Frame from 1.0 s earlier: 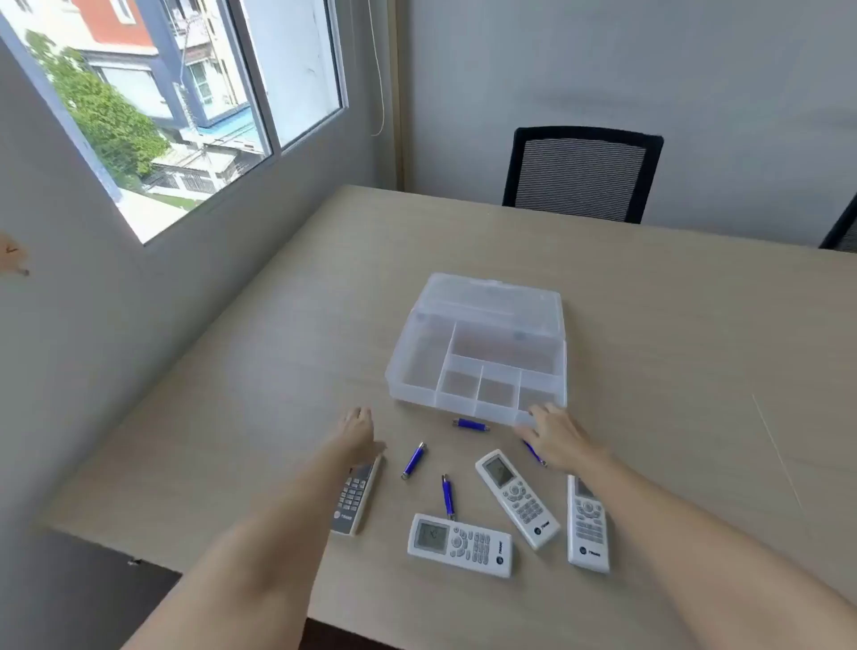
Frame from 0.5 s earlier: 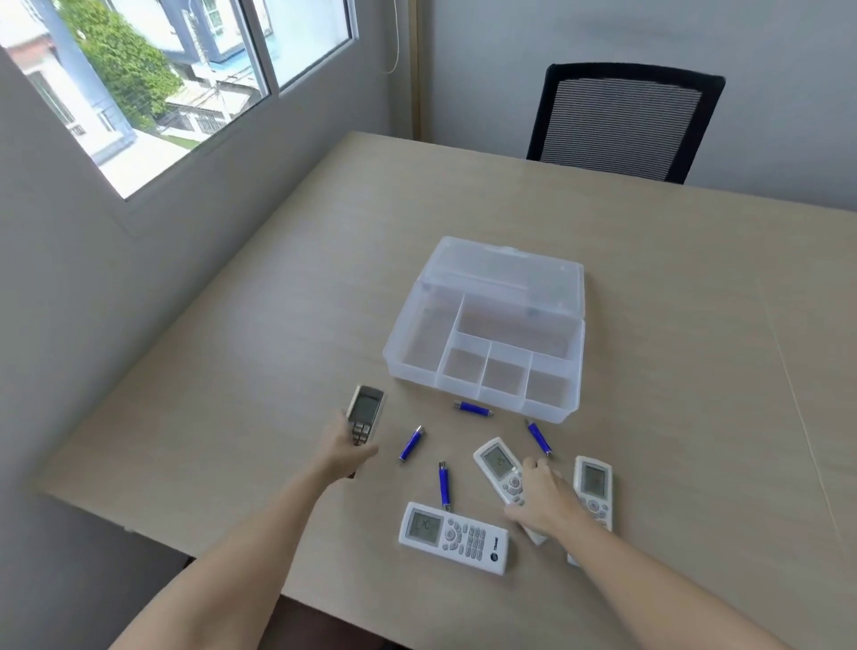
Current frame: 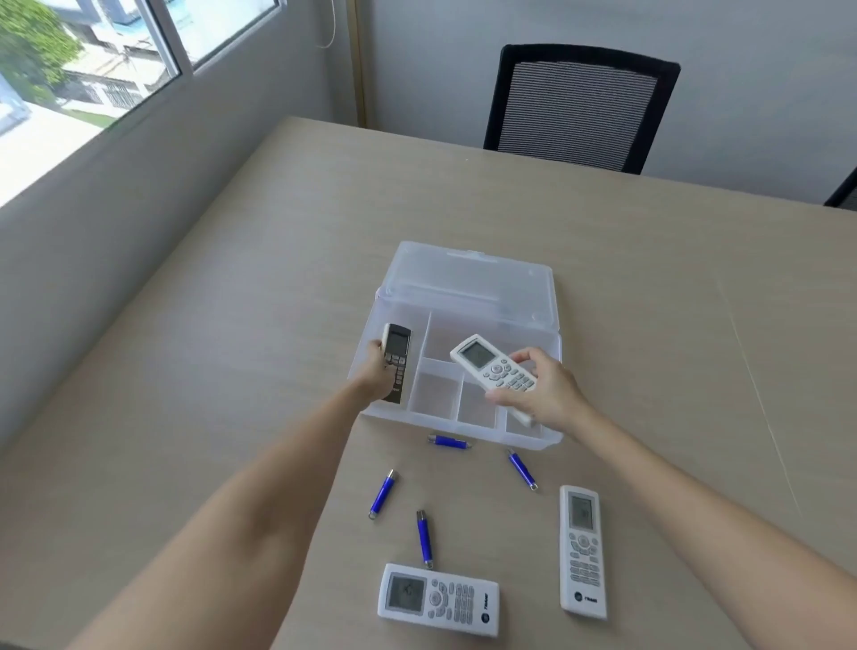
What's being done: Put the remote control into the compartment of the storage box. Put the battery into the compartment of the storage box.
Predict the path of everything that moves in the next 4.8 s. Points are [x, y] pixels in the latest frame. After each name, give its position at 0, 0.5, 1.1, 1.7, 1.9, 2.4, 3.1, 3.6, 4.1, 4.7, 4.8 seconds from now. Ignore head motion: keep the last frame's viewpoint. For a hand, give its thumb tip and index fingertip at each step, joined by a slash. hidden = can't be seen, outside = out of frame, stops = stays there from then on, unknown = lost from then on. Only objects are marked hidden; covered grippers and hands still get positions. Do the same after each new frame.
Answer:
dark-faced remote control: [394, 363] [403, 375] [406, 409] [402, 375] stops
white remote control: [497, 374] [469, 350] [473, 394] [473, 365] [473, 365] [473, 365] hidden hidden hidden hidden hidden
white remote control: [439, 599] [439, 599] [439, 599] [446, 599] [448, 590] [475, 336] [461, 354] hidden hidden hidden hidden
white remote control: [583, 551] [583, 551] [583, 551] [582, 554] [594, 547] [609, 385] [500, 346] [468, 351] stops
blue battery: [383, 493] [383, 493] [383, 493] [383, 493] [383, 493] [383, 493] [383, 493] [383, 493] [391, 474] [400, 436] [401, 430]
blue battery: [424, 537] [424, 537] [424, 537] [424, 537] [424, 537] [424, 537] [424, 537] [424, 537] [424, 537] [422, 550] [407, 544]
blue battery: [522, 470] [522, 470] [522, 470] [522, 470] [522, 470] [522, 470] [522, 470] [522, 470] [515, 457] [449, 449] [439, 451]
left hand: [384, 370]/[383, 353] [382, 382]/[384, 382] [392, 433]/[395, 402] [408, 632]/[404, 570] [407, 621]/[412, 579] [462, 343]/[463, 331] [418, 329]/[423, 302] [365, 350]/[356, 341] [393, 469]/[380, 472] [408, 540]/[418, 532] [402, 541]/[398, 533]
right hand: [487, 397]/[508, 367] [471, 352]/[471, 336] [508, 401]/[497, 383] [549, 553]/[607, 535] [571, 540]/[594, 544] [608, 376]/[597, 377] [500, 347]/[496, 334] [475, 343]/[467, 330] [514, 479]/[516, 477] [462, 456]/[455, 442] [455, 446]/[450, 437]

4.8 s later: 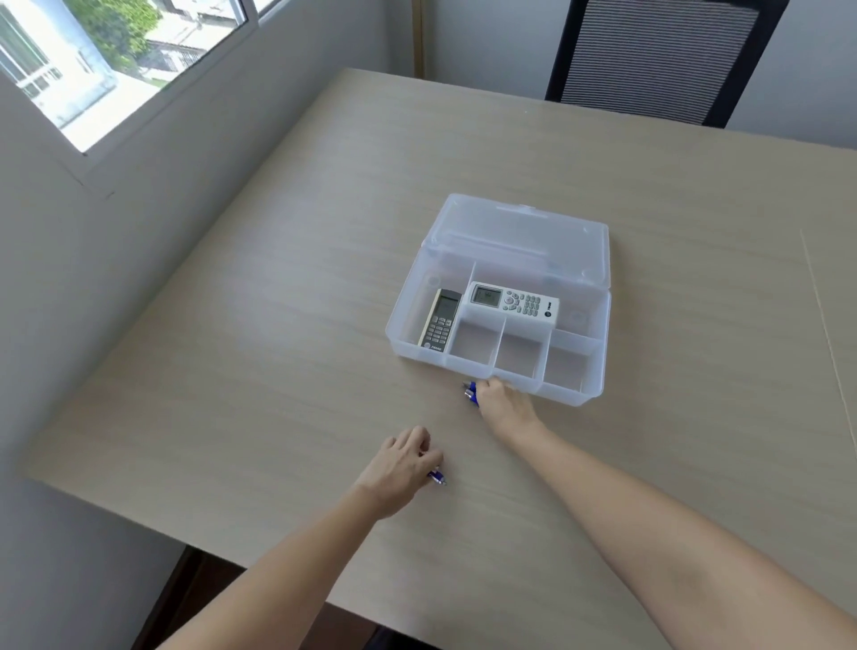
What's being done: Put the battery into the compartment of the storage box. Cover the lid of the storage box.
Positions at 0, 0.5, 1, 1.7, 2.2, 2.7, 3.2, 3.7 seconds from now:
blue battery: [437, 369] [447, 334] [469, 317] hidden hidden hidden hidden hidden
blue battery: [435, 476] [453, 332] [475, 316] hidden hidden hidden hidden hidden
blue battery: [471, 390] [575, 342] [551, 366] hidden hidden hidden hidden hidden
blue battery: [473, 398] [583, 334] [554, 364] hidden hidden hidden hidden hidden
translucent storage box lid: [520, 240] [520, 240] [520, 240] [520, 240] [520, 240] [536, 203] [512, 290] [501, 313]
left hand: [431, 473]/[427, 467] [458, 344]/[451, 357] [475, 323]/[477, 331] [573, 377]/[574, 370] [444, 325]/[390, 289] [465, 354]/[408, 305] [356, 286]/[372, 298] [449, 349]/[396, 305]
right hand: [489, 393]/[485, 385] [577, 339]/[584, 362] [547, 369]/[564, 364] [602, 323]/[603, 330] [570, 272]/[587, 275] [593, 288]/[611, 271] [648, 306]/[626, 291] [530, 371]/[614, 345]

